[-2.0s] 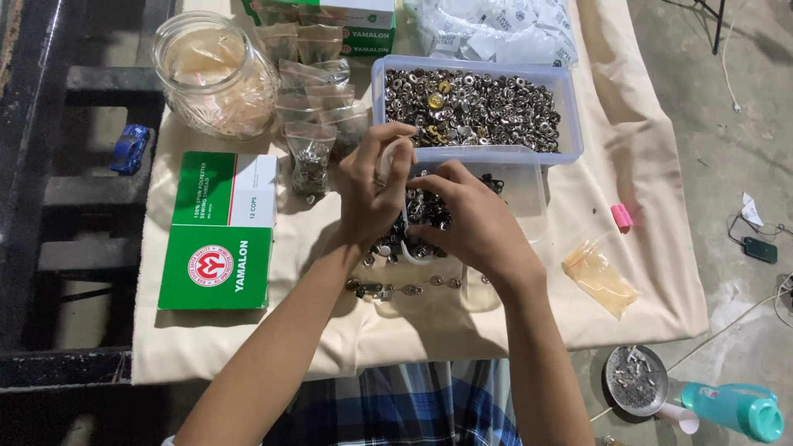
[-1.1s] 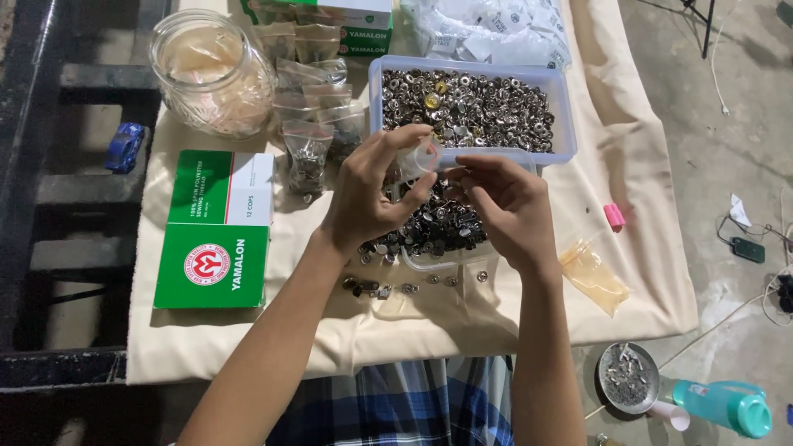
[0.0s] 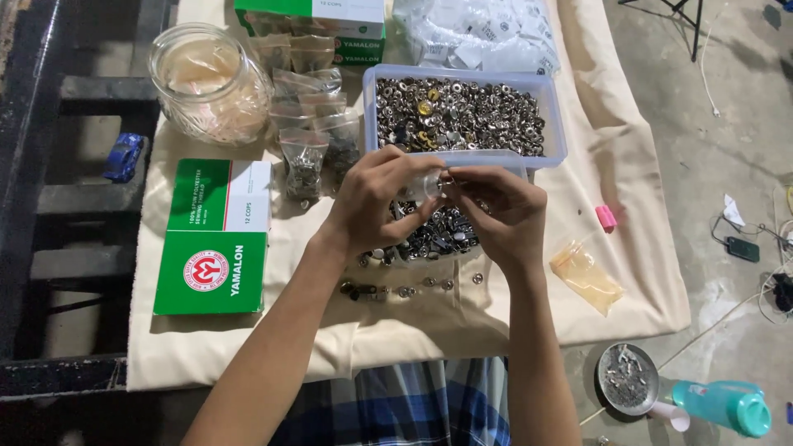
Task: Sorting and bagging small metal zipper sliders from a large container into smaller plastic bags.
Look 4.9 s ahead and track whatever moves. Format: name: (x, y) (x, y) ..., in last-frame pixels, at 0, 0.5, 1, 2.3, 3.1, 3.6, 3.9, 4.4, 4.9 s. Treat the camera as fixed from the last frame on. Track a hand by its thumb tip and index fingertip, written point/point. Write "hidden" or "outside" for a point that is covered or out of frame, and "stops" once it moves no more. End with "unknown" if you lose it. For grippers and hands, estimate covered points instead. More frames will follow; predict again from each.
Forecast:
small clear zip bag of metal parts: (421, 188) (388, 159) (394, 157) (346, 160) (355, 161) (390, 156) (374, 159) (382, 149) (367, 154)
handful of metal zipper sliders: (446, 181) (448, 196) (450, 210) (489, 201) hidden hidden hidden (490, 202) (478, 209)
left hand: (438, 198)/(447, 163) (394, 151)/(409, 130) (402, 162)/(410, 131) (313, 140)/(367, 122) (323, 129)/(362, 117) (401, 151)/(390, 102) (336, 132)/(389, 110) (391, 143)/(396, 127) (353, 134)/(369, 134)
right hand: (444, 192)/(450, 172) (478, 178)/(466, 170) (431, 213)/(420, 199) (460, 187)/(448, 176) (449, 198)/(448, 192) (463, 181)/(464, 176) (449, 202)/(449, 197) (473, 195)/(453, 179) (466, 210)/(465, 190)

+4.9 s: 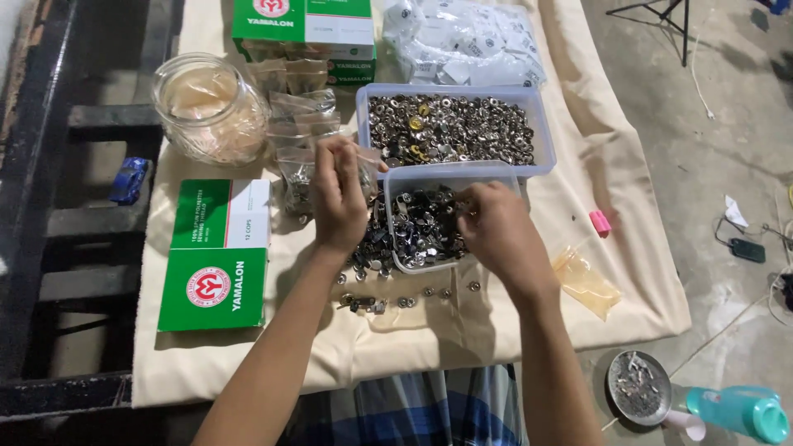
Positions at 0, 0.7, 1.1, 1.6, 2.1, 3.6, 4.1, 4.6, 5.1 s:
small clear zip bag of metal parts: (359, 171) (369, 181) (374, 185) (397, 199) (390, 193) (338, 176) (346, 172) (360, 167) (370, 168)
handful of metal zipper sliders: (470, 220) (456, 229) (445, 232) (458, 230) hidden hidden hidden (456, 216) hidden
left hand: (345, 154)/(361, 153) (377, 184)/(377, 159) (387, 190)/(385, 163) (425, 209)/(411, 174) (428, 206)/(406, 160) (302, 157)/(339, 125) (355, 161)/(361, 144) (347, 153)/(364, 123) (372, 161)/(379, 135)
right hand: (458, 221)/(457, 202) (443, 245)/(437, 232) (432, 250)/(427, 239) (429, 232)/(430, 223) (412, 199)/(408, 191) (581, 256)/(583, 212) (431, 254)/(436, 240) (436, 227)/(433, 218) (436, 219)/(418, 209)

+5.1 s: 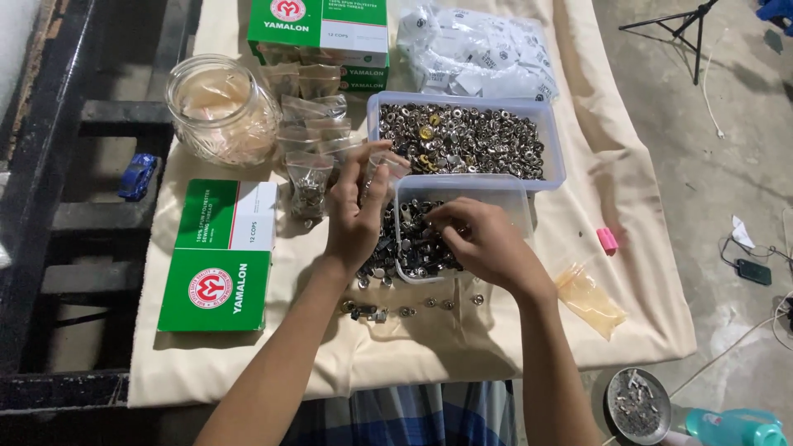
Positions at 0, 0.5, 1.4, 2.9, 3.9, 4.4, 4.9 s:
small clear zip bag of metal parts: (382, 175) (375, 175) (375, 176) (392, 189) (376, 183) (396, 200) (392, 195)
left hand: (384, 169)/(392, 142) (367, 163)/(374, 139) (371, 175)/(372, 143) (414, 190)/(411, 168) (383, 186)/(384, 160) (429, 207)/(409, 172) (423, 200)/(408, 172)
right hand: (444, 228)/(427, 217) (455, 207)/(453, 214) (449, 198)/(457, 225) (467, 213)/(459, 199) (463, 230)/(456, 220) (463, 213)/(459, 187) (434, 190)/(427, 171)

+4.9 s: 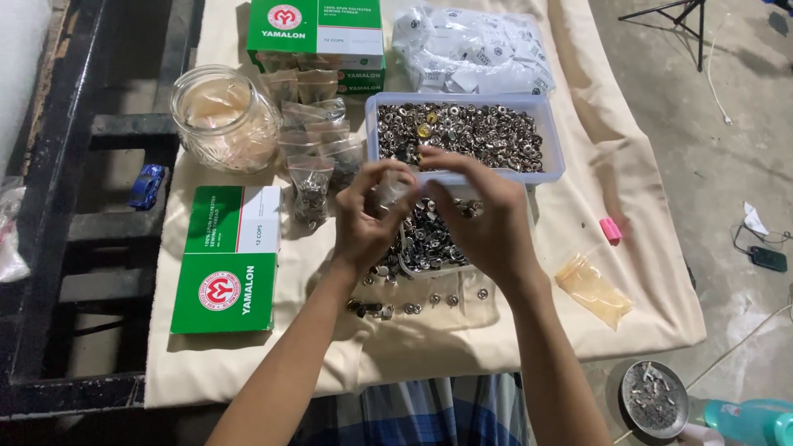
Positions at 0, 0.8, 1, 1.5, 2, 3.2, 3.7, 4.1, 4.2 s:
small clear zip bag of metal parts: (390, 191) (356, 183) (357, 182) (363, 182) (383, 180) (389, 193) (388, 195) (385, 192) (381, 191)
handful of metal zipper sliders: (456, 205) (457, 216) (430, 223) (442, 212) hidden hidden hidden hidden hidden
left hand: (421, 195)/(406, 168) (356, 158)/(361, 147) (350, 153)/(354, 149) (347, 162)/(358, 152) (385, 187)/(389, 154) (401, 198)/(405, 166) (404, 196)/(409, 165) (403, 190)/(409, 160) (386, 190)/(405, 159)
right hand: (431, 184)/(423, 165) (438, 216)/(434, 203) (415, 232)/(411, 210) (449, 215)/(441, 198) (426, 260)/(432, 204) (429, 268)/(458, 220) (454, 224)/(448, 205) (449, 220)/(442, 196) (455, 219)/(442, 193)

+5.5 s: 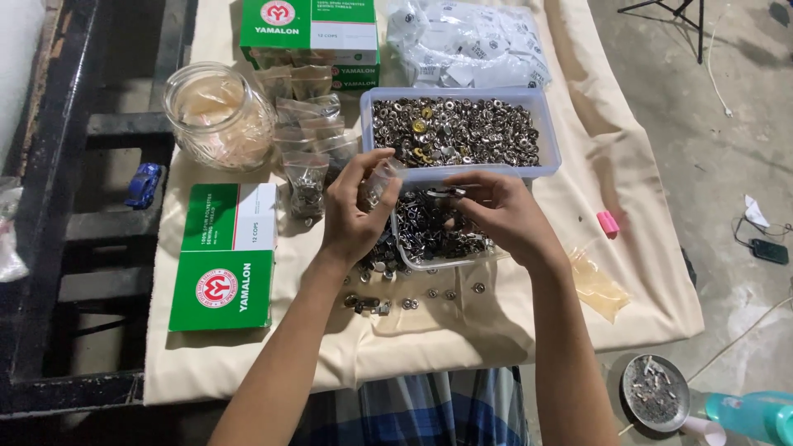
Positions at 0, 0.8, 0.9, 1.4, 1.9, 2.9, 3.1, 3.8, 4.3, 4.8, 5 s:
small clear zip bag of metal parts: (379, 185) (358, 182) (347, 182) (361, 183) (366, 181) (369, 182) (377, 182) (382, 183) (380, 183) (382, 176) (386, 182)
handful of metal zipper sliders: (451, 195) (490, 206) hidden hidden hidden (460, 198) (466, 198) (463, 204) (457, 203) (444, 203) (439, 202)
left hand: (399, 184)/(395, 154) (381, 176)/(370, 175) (364, 167)/(357, 172) (342, 161)/(351, 147) (369, 164)/(365, 145) (361, 158)/(387, 148) (368, 157)/(389, 151) (376, 162)/(395, 153) (371, 160)/(393, 152) (397, 178)/(397, 151) (410, 187)/(397, 148)
right hand: (453, 203)/(440, 178) (476, 202)/(459, 184) (480, 213)/(470, 205) (424, 249)/(457, 220) (445, 222)/(452, 206) (462, 210)/(456, 184) (459, 198)/(461, 184) (450, 218)/(446, 198) (453, 214)/(456, 197) (448, 252)/(443, 240) (442, 241)/(440, 232)

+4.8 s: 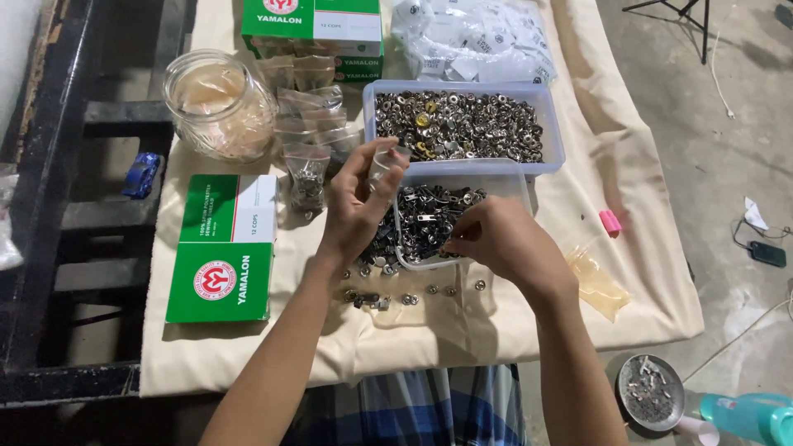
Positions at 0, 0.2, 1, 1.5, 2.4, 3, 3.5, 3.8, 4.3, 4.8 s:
small clear zip bag of metal parts: (385, 170) (389, 177) (391, 188) (375, 179) (357, 172) (371, 176) (359, 179) (365, 170) (355, 176) (369, 173)
handful of metal zipper sliders: (447, 199) (442, 198) (416, 197) (477, 211) (479, 208) (475, 205) (474, 206) (476, 203) hidden hidden
left hand: (400, 173)/(401, 146) (413, 182)/(401, 142) (425, 202)/(412, 156) (363, 157)/(390, 151) (366, 161)/(361, 136) (368, 162)/(355, 116) (350, 147)/(374, 146) (362, 149)/(383, 135) (350, 144)/(370, 140) (378, 160)/(383, 144)
right hand: (450, 249)/(445, 237) (444, 238)/(442, 228) (412, 201)/(406, 194) (450, 209)/(456, 207) (460, 221)/(455, 201) (452, 214)/(450, 189) (453, 216)/(453, 197) (451, 216)/(452, 199) (452, 219)/(451, 206) (452, 218)/(451, 207)

